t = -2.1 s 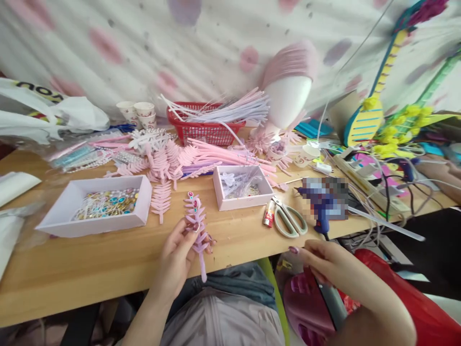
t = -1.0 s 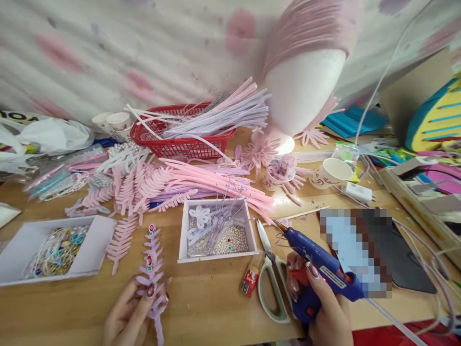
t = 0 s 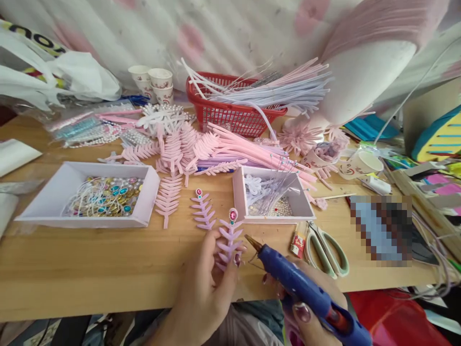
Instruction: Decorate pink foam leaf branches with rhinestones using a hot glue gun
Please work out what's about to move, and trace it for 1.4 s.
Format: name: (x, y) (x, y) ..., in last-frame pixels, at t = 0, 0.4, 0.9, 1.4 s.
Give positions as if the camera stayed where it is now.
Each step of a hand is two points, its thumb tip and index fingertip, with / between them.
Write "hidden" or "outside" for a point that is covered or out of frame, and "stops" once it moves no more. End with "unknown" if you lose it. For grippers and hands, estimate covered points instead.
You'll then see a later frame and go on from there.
blue hot glue gun: (304, 290) (297, 286) (293, 289) (292, 289)
left hand: (238, 252)/(230, 235) (237, 256)/(229, 252) stops
right hand: (289, 308)/(275, 298) (285, 303)/(273, 289) (282, 303)/(274, 293) (277, 300)/(281, 300)

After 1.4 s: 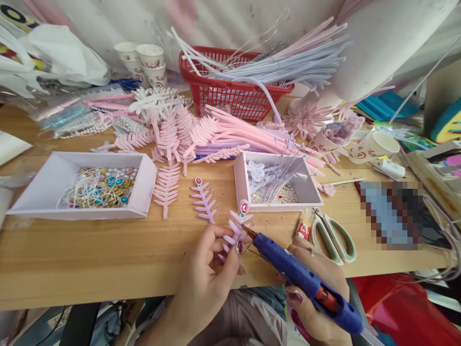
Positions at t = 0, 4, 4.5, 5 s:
blue hot glue gun: (301, 279) (384, 219) stops
right hand: (284, 290)/(287, 288) (300, 188)/(288, 193) (304, 182)/(302, 195) (276, 235)/(266, 237)

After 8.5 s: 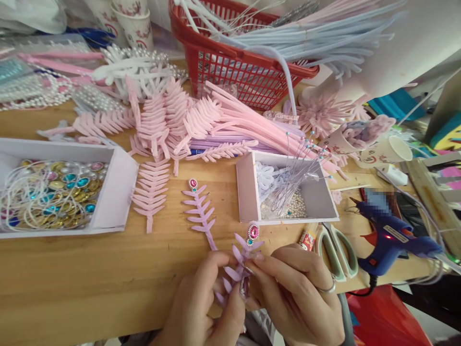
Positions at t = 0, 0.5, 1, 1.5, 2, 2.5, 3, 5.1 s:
small white pearl bead: hidden (245, 255) (244, 255) (244, 253) (246, 254) (241, 251) (240, 251) (234, 240)
left hand: (242, 278)/(244, 267) (239, 279)/(235, 266) (237, 280)/(232, 264) (240, 281)/(238, 266) (238, 282)/(236, 262) (238, 275)/(236, 264) (243, 281)/(233, 264) (254, 279)/(232, 263)
right hand: (261, 260)/(255, 258) (264, 255)/(270, 268) (269, 278)/(251, 265) (267, 275)/(250, 263) (277, 276)/(257, 263) (290, 284)/(268, 272) (284, 333)/(253, 265) unknown

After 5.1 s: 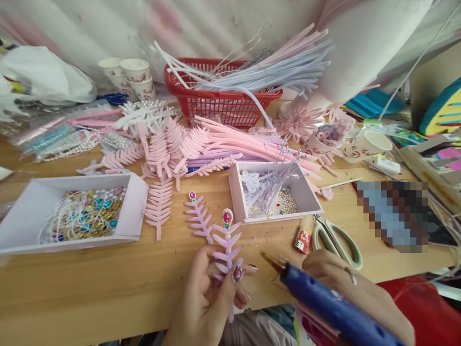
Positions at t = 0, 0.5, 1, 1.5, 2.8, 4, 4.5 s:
blue hot glue gun: hidden (297, 304) (299, 305) (305, 309) (416, 236) (381, 219) (381, 219)
small white pearl bead: (228, 236) (236, 237) (236, 237) (239, 237) hidden hidden hidden
left hand: (242, 263)/(229, 259) (251, 266)/(236, 266) stops

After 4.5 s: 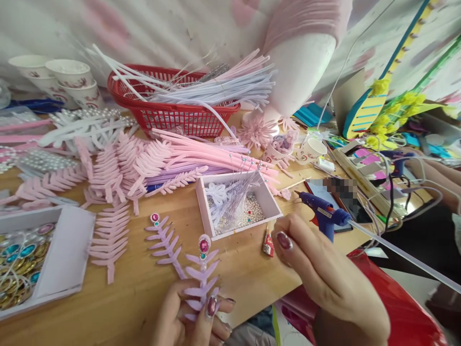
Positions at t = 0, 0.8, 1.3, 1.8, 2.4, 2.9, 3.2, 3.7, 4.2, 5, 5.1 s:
blue hot glue gun: (325, 212) (325, 212) (325, 212) (325, 212) (325, 212) (325, 212) (325, 212) (325, 212) (358, 321) (299, 326) (300, 331)
lilac leaf branch with rhinestones: hidden (220, 283) (216, 277) (217, 282) (218, 284) (218, 285) (217, 282) (216, 274) (213, 269) (217, 270) (217, 269)
small white pearl bead: hidden (221, 263) (218, 263) (219, 263) (219, 263) (218, 264) (217, 264) (220, 252) (213, 242) (217, 245) (218, 245)
small white pearl bead: hidden hidden hidden (211, 284) (214, 284) (218, 280) (217, 279) (218, 266) (213, 258) (217, 262) (218, 261)
right hand: (279, 237)/(278, 252) (226, 280)/(225, 278) (222, 278)/(217, 275) (241, 344)/(213, 286) outside/(217, 290) unknown

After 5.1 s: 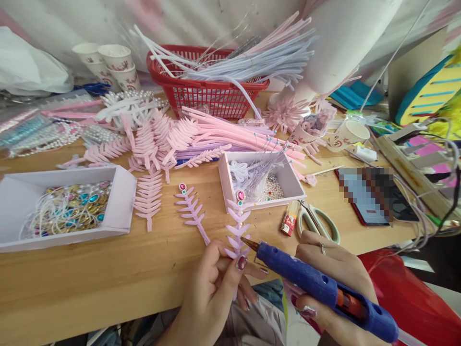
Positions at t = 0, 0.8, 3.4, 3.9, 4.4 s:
blue hot glue gun: (319, 285) (319, 286) (321, 187) stops
lilac leaf branch with rhinestones: (238, 232) (240, 231) hidden hidden (230, 223)
small white pearl bead: (239, 225) (241, 224) hidden hidden (231, 219)
right hand: (288, 302)/(304, 294) (293, 304)/(303, 293) (283, 184)/(277, 192) (294, 199)/(290, 197) (245, 229)/(233, 228)

